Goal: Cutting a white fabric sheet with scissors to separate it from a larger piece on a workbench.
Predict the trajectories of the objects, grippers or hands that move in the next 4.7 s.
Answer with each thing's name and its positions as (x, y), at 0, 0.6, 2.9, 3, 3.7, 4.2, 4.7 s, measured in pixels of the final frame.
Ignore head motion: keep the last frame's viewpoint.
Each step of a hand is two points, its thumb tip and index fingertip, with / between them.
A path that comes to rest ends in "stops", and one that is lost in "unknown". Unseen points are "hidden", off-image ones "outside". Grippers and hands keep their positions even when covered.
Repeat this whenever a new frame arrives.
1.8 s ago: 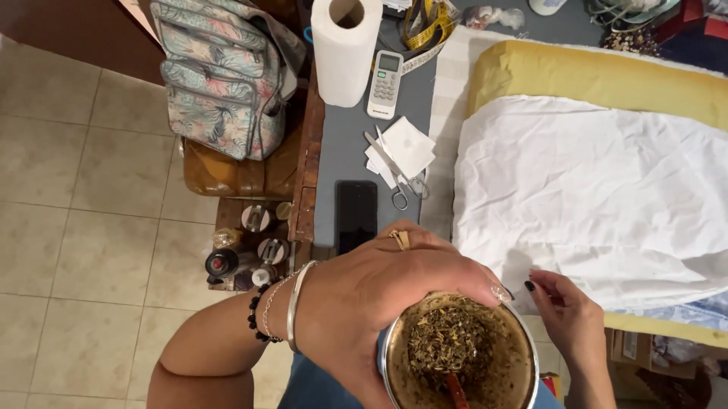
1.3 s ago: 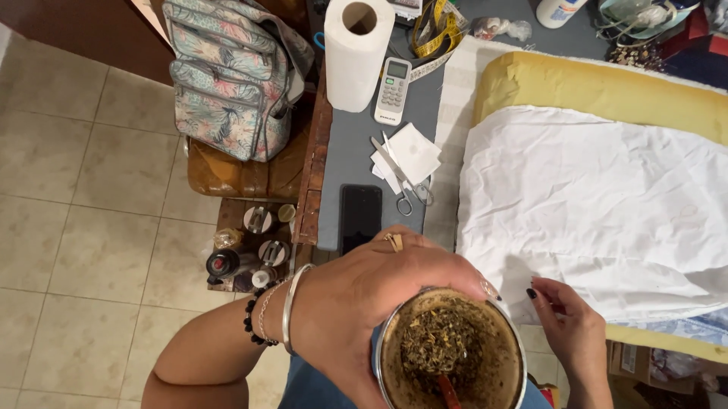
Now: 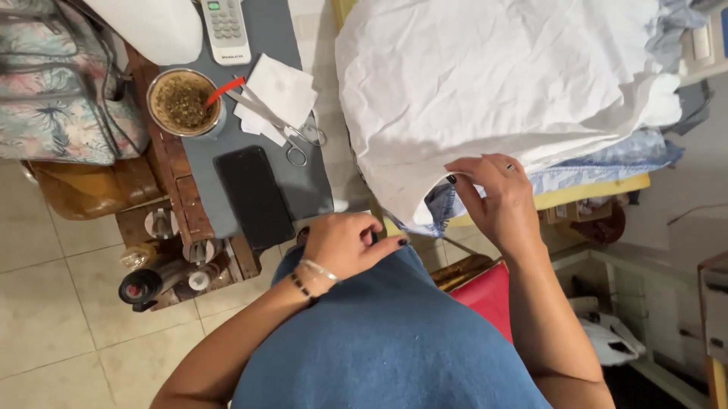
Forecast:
white fabric with blue and black panels: (500, 97) (606, 104) outside outside (636, 99) (705, 117) outside
left hand: (401, 244)/(376, 235) (402, 192)/(406, 178) (514, 244)/(494, 266) (552, 250)/(544, 229) (528, 225)/(535, 208) (569, 237)/(555, 232) (487, 256)/(462, 270)
right hand: (456, 175)/(452, 170) (460, 127)/(462, 127) outside outside (548, 209)/(525, 226) (560, 218)/(542, 240) (726, 173)/(719, 192)

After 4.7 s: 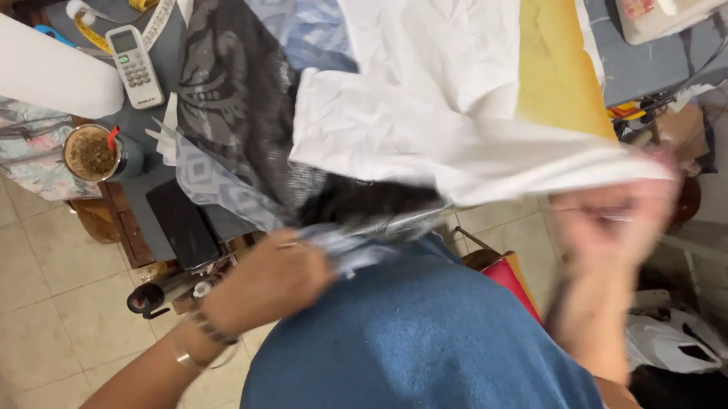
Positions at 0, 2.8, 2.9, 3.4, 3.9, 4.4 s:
white fabric with blue and black panels: (358, 114) (346, 105) (343, 126) (335, 158) (322, 128) (354, 120)
left hand: (340, 272)/(307, 289) (10, 328)/(5, 264) (34, 329)/(51, 259) (86, 325)/(99, 287) (161, 278)/(126, 264) (253, 220)/(223, 211)
right hand: (652, 148)/(643, 174) outside (715, 176)/(722, 182) (650, 219)/(655, 215) (615, 173)/(604, 172) (622, 158)/(625, 145)

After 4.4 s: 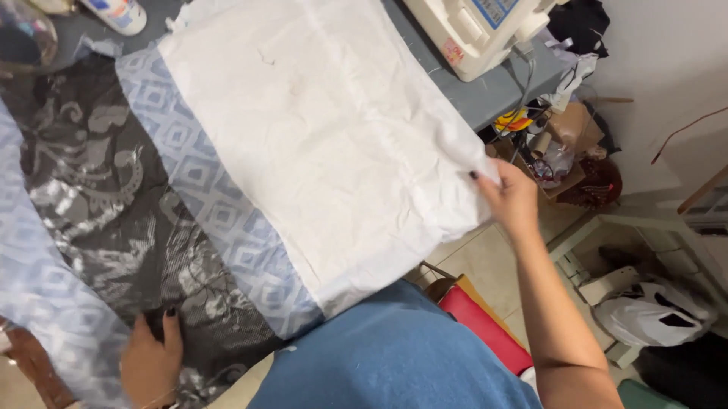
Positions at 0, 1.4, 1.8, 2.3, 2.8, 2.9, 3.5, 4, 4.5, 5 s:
white fabric with blue and black panels: (239, 199) (247, 177) (249, 182) (254, 162) (263, 169) (265, 166) (244, 150) (239, 147) (251, 154) (248, 144)
left hand: (170, 315)/(142, 314) (160, 315)/(164, 325) (141, 227)/(150, 244) (122, 234)/(131, 247) (121, 159)/(113, 172) (115, 148)/(109, 158) (106, 108)/(109, 116) (92, 107)/(90, 112) (104, 110)/(105, 123) (95, 125)/(85, 143)
right hand: (476, 174)/(475, 163) (477, 188)/(489, 185) (462, 141)/(459, 143) (453, 122)/(459, 126) (405, 51)/(419, 73) (394, 32)/(408, 52) outside outside outside outside

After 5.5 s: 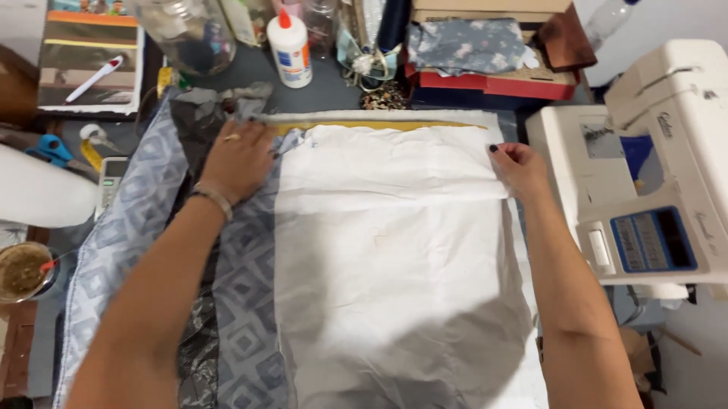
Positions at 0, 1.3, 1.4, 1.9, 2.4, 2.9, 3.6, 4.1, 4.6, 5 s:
white fabric with blue and black panels: (318, 273) (309, 276) (309, 277) (302, 277) (295, 278) (293, 282) (300, 282) (299, 283) (296, 283) (293, 279)
left hand: (272, 153)/(275, 131) (277, 141)/(266, 133) (279, 143)/(266, 133) (273, 135)/(274, 133) (289, 155)/(267, 122) (287, 147)/(286, 128) (296, 156)/(292, 150) (290, 147)/(291, 143) (282, 148)/(291, 149) (284, 147)/(283, 142)
right hand: (494, 149)/(498, 151) (488, 137)/(494, 111) (460, 129)/(449, 109) (312, 128)/(307, 123) (294, 131)/(298, 131) (288, 132)/(284, 130) (292, 133)/(294, 130) (287, 135)/(291, 136) (291, 141)/(293, 141) (387, 107)/(378, 110)

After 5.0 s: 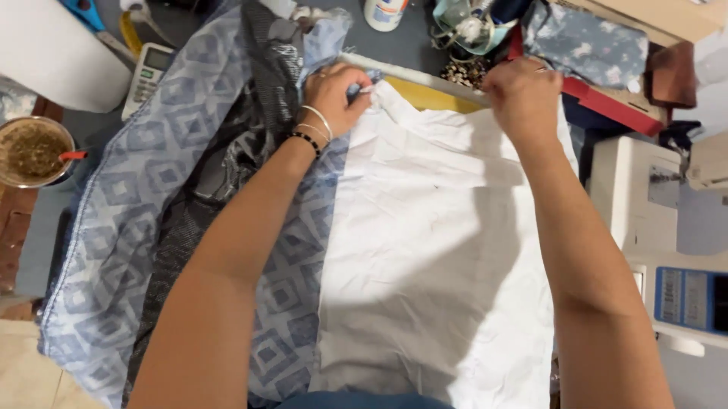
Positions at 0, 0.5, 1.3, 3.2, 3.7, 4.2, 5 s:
white fabric with blue and black panels: (336, 239) (340, 231) (380, 272) (381, 326) (365, 307) (345, 297) (338, 299)
left hand: (365, 95)/(367, 89) (363, 93)/(365, 83) (366, 274)/(374, 249) outside/(293, 407) outside outside outside
right hand: (496, 87)/(486, 88) (556, 133)/(563, 136) (545, 302)/(572, 269) unknown

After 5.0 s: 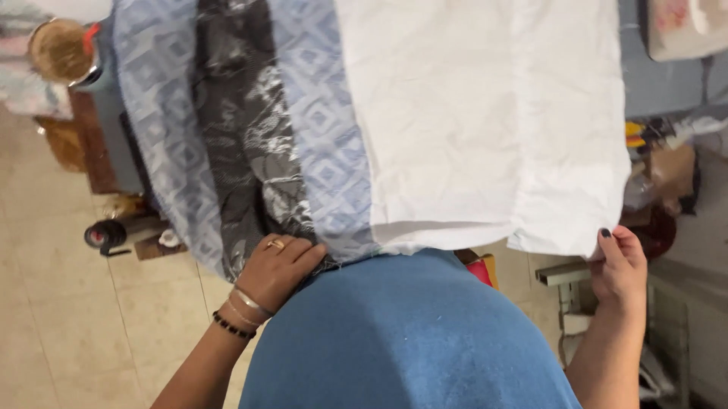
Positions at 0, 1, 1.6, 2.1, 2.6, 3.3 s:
white fabric with blue and black panels: (370, 125) (355, 95) (361, 94) (356, 87) (366, 82) (247, 72)
left hand: (307, 260)/(323, 250) (275, 236)/(253, 203) (253, 126)/(255, 140) (247, 128)/(244, 142) (296, 124)/(290, 97) (367, 130)/(369, 104)
right hand: (604, 233)/(610, 231) (632, 166)/(630, 165) (616, 116)/(619, 125) (620, 121)/(618, 127) (572, 100)/(565, 80) (124, 191)/(96, 163)

